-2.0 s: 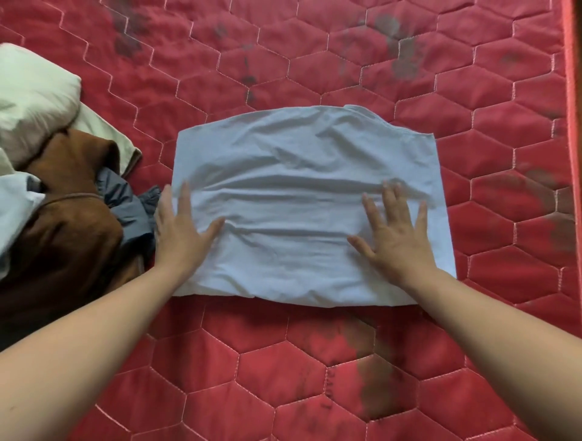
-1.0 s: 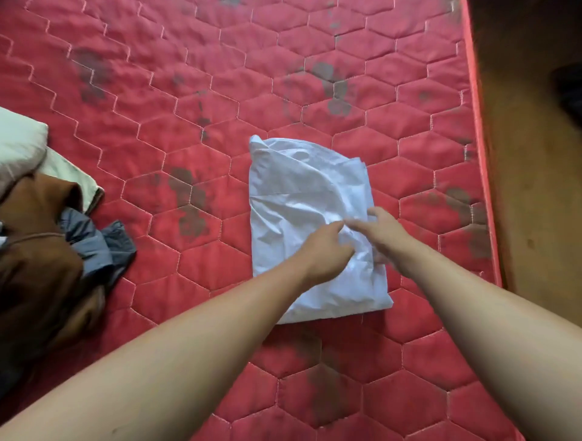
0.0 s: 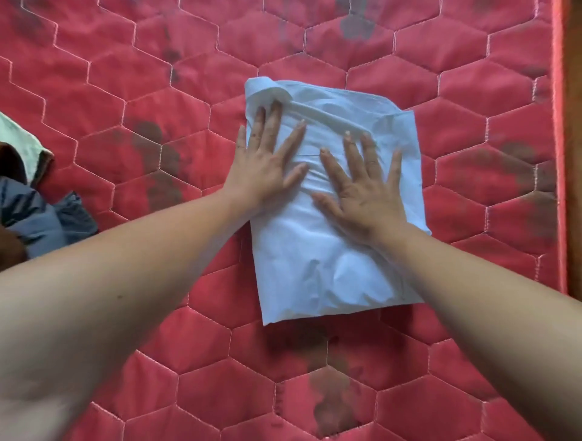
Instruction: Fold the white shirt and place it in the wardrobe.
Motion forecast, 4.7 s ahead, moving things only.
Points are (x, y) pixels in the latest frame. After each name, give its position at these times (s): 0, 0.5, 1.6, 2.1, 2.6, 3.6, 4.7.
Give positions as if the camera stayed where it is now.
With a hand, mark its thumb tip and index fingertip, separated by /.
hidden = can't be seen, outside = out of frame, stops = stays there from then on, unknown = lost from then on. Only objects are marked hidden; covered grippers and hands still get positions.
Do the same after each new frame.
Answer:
white shirt: (335, 205) (338, 203) (277, 269) hidden hidden hidden hidden
left hand: (304, 165)/(298, 124) (309, 231)/(293, 186) (215, 232)/(240, 217) unknown
right hand: (315, 192)/(325, 149) (340, 218)/(356, 174) (367, 245)/(334, 235) unknown

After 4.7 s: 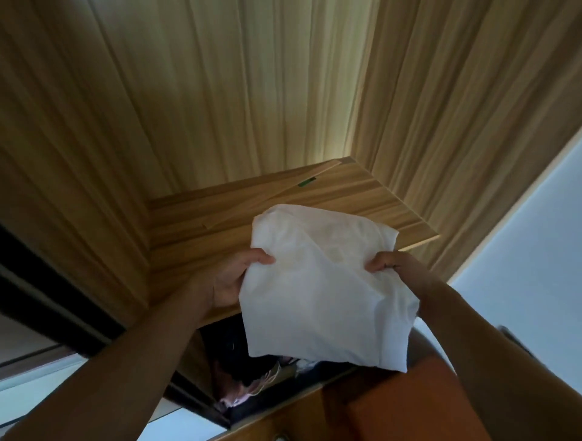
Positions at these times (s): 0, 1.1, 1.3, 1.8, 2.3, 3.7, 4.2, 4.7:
white shirt: (326, 289) (288, 216) (286, 217) (299, 206) (341, 193) (350, 183) (350, 183) hidden
left hand: (275, 264)/(287, 257) (260, 221)/(249, 211) (272, 206)/(260, 189) (287, 197)/(276, 183) (331, 186)/(321, 172) unknown
right hand: (367, 270)/(351, 256) (307, 213)/(317, 196) (280, 212)/(283, 196) (295, 203)/(295, 187) (339, 187)/(341, 175) (339, 219)/(345, 217) (313, 288)/(324, 287) outside

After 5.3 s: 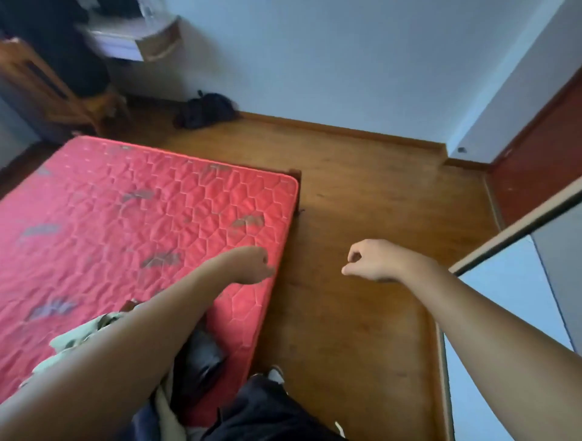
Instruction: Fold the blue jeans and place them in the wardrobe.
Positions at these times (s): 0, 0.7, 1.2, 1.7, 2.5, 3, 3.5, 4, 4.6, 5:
blue jeans: hidden (123, 398) (123, 398) (106, 421) outside outside outside (83, 144) (69, 147) (76, 142)
left hand: (273, 267)/(262, 265) (91, 320)/(87, 331) (107, 383)/(97, 393) (151, 390)/(109, 390) outside outside outside (2, 129)/(7, 98) (54, 221)/(48, 211) outside
right hand: (341, 271)/(349, 268) (153, 254)/(163, 252) (122, 310)/(136, 305) (129, 361)/(127, 355) outside outside outside outside outside (36, 58)/(28, 64)

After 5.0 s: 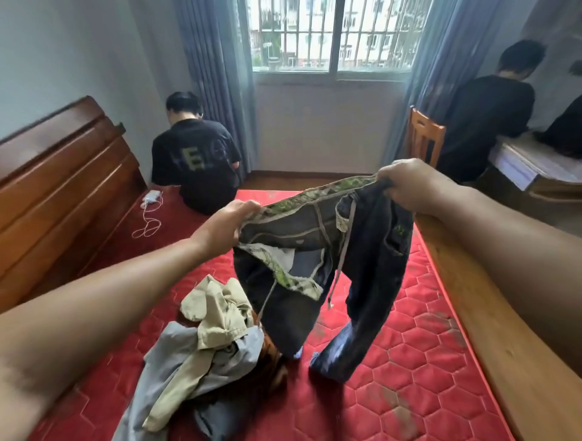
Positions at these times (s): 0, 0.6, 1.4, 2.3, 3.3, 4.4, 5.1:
blue jeans: (332, 259) (330, 248) (322, 254) (341, 266) (343, 280) (371, 231) (340, 245)
left hand: (240, 225)/(256, 217) (229, 244)/(240, 221) (229, 171)/(261, 179) (297, 191)/(279, 203) (321, 223)/(344, 221) (367, 165)/(361, 147) (300, 148)/(305, 133)
right hand: (391, 192)/(382, 191) (382, 188)/(403, 183) (375, 197)/(375, 182) (376, 203)/(388, 211) (377, 231)/(374, 222) (411, 215)/(400, 236) (389, 245)/(384, 239)

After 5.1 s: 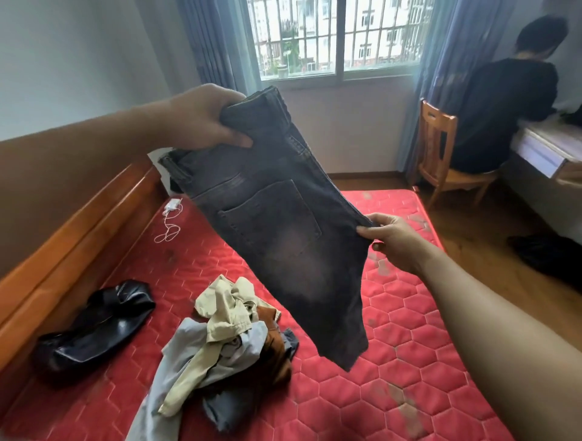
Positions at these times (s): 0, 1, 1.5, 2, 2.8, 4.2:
blue jeans: (286, 232) outside (362, 335) (343, 295) (335, 322) (331, 363)
left hand: (247, 146)/(253, 133) (242, 268)/(262, 239) (330, 258)/(327, 247) (323, 257)/(321, 250) (330, 299)/(329, 287) (310, 434)/(304, 414)
right hand: (356, 234)/(352, 229) (390, 295)/(378, 262) (395, 269)/(385, 250) (361, 256)/(365, 256) (332, 300)/(338, 287) (339, 438)/(346, 435)

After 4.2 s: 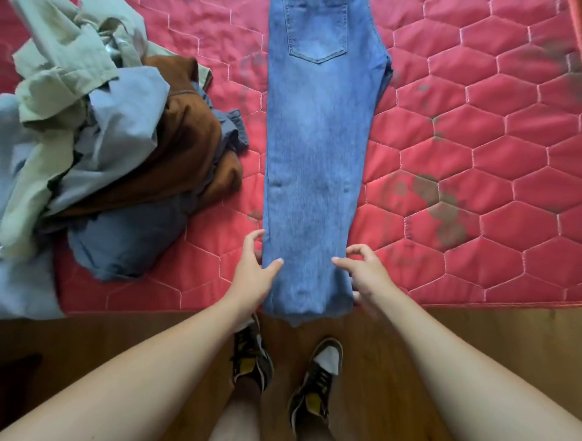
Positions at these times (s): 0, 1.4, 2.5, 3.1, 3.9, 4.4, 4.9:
blue jeans: (316, 150) (311, 182) (325, 129) (318, 103) (322, 122) (322, 132) (322, 132)
left hand: (280, 260)/(269, 235) (273, 346)/(274, 359) (277, 200)/(286, 220) (280, 185)/(269, 178) (304, 167)/(287, 135) (309, 109)/(302, 82) (310, 33)/(304, 5)
right hand: (330, 259)/(341, 255) (322, 358)/(320, 363) (368, 184)/(344, 223) (325, 189)/(331, 188) (335, 159)/(339, 140) (320, 103)/(327, 77) (315, 27)/outside

